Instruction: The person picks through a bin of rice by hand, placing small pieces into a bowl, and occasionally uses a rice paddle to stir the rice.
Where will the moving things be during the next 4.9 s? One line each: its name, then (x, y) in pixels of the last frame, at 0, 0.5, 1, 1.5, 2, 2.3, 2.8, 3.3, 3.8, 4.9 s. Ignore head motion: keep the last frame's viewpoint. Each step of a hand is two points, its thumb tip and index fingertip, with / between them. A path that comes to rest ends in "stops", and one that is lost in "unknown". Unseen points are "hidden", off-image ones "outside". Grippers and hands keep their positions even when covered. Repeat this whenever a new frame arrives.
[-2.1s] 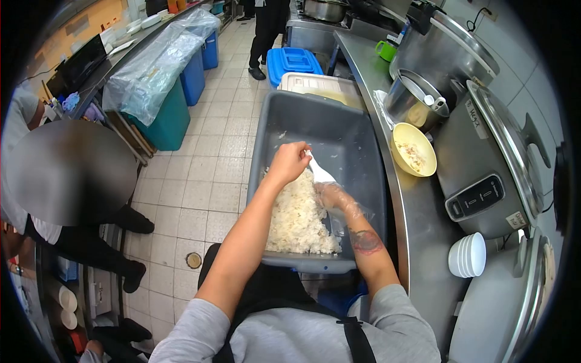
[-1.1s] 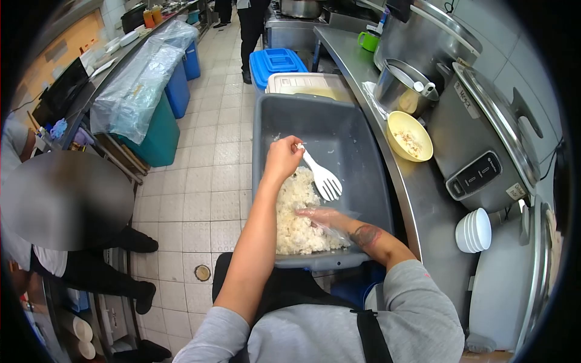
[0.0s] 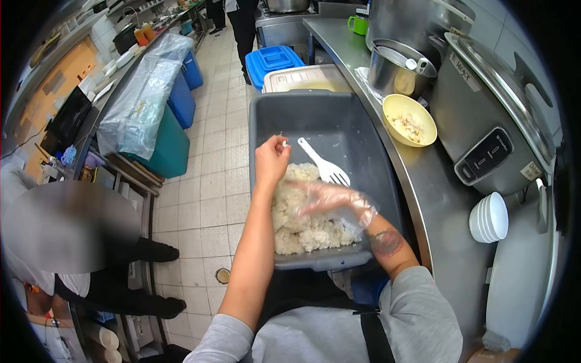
right hand: (301, 217)/(290, 181) (307, 208)/(310, 197) (310, 231)/(312, 223) (315, 199)/(301, 190) (305, 224)/(314, 210) (299, 210)/(303, 206) (305, 198)/(310, 200) (300, 203)/(298, 197) (333, 210)/(345, 218) (299, 192)/(288, 173)

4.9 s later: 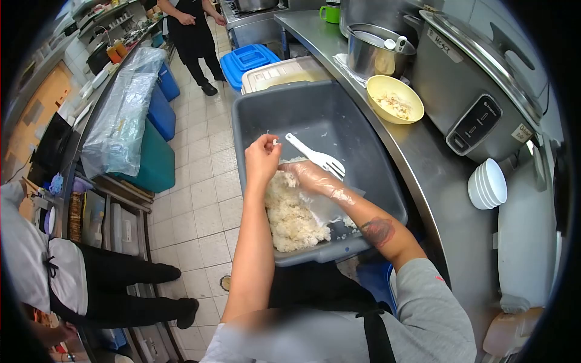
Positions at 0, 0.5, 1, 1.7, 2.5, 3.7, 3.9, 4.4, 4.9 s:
pile of cooked white rice: (294, 211) (300, 206) (297, 206) (305, 205) (304, 205) (298, 206) (303, 209) stops
small clump of rice bits: (275, 142) (282, 141) (282, 143) (284, 144) (284, 144) (284, 146) (283, 147) (293, 156) (299, 147)
left hand: (278, 145)/(275, 139) (283, 144)/(280, 140) (284, 146)/(281, 142) (288, 148)/(284, 142) (287, 148)/(285, 143) (286, 150)/(283, 145) (286, 150)/(283, 146) (290, 157)/(293, 155) (298, 145)/(297, 148)
right hand: (293, 185)/(280, 168) (303, 189)/(296, 181) (309, 189)/(310, 186) (306, 197)/(292, 196) (319, 201)/(313, 198) (328, 195)/(330, 190) (331, 191)/(331, 190) (316, 149)/(313, 149) (310, 145)/(307, 144)

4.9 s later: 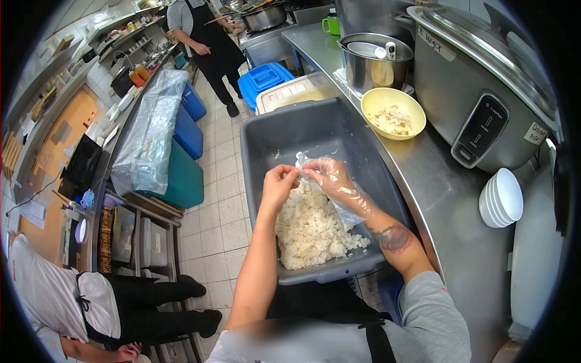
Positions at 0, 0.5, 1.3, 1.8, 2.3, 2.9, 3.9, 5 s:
left hand: (297, 170)/(297, 172) (292, 169)/(295, 169) (305, 176)/(305, 177) (306, 175)/(303, 181) (286, 163)/(292, 165) (298, 169)/(299, 171) (306, 178)/(299, 178) (300, 171)/(289, 177)
right hand: (306, 170)/(305, 169) (311, 159)/(312, 150) (309, 172)/(309, 168) (307, 173)/(309, 173) (299, 176)/(302, 158) (305, 173)/(307, 172) (327, 197)/(333, 194) (316, 190)/(315, 187)

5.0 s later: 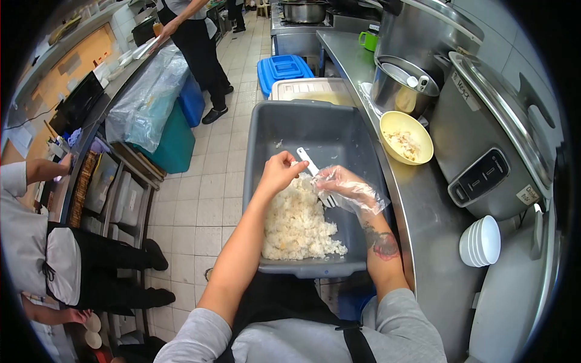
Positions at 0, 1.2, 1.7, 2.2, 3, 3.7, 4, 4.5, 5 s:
small clump of rice bits: (303, 172) (293, 161) (300, 165) (305, 161) (403, 128) hidden hidden hidden hidden
left hand: (306, 165)/(293, 168) (303, 166)/(295, 161) (309, 170)/(303, 168) (301, 164)/(303, 161) (399, 127)/(397, 124) (395, 139)/(401, 125) (357, 128)/(343, 99) (319, 164)/(292, 123) (273, 127)/(315, 143)
right hand: (317, 187)/(315, 184) (311, 181)/(317, 164) (311, 176)/(313, 169) (320, 178)/(320, 163) (316, 201)/(321, 193) (324, 202)/(321, 191) (344, 148)/(334, 150) (325, 167)/(323, 167) (332, 152)/(333, 154)

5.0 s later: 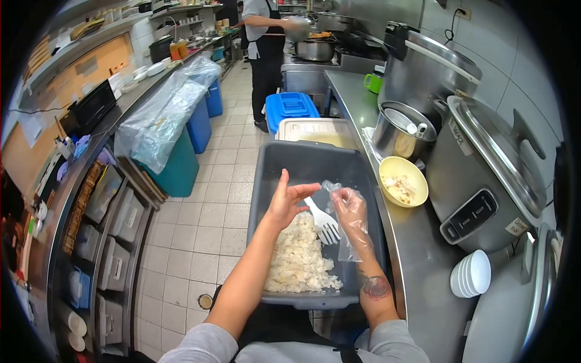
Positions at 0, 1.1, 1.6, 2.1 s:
left hand: (283, 169)/(320, 186) (297, 199)/(297, 195) (300, 201)/(298, 176) (309, 216)/(305, 209)
right hand: (334, 195)/(335, 196) (325, 211)/(322, 212) (317, 236)/(304, 211) (327, 204)/(311, 202)

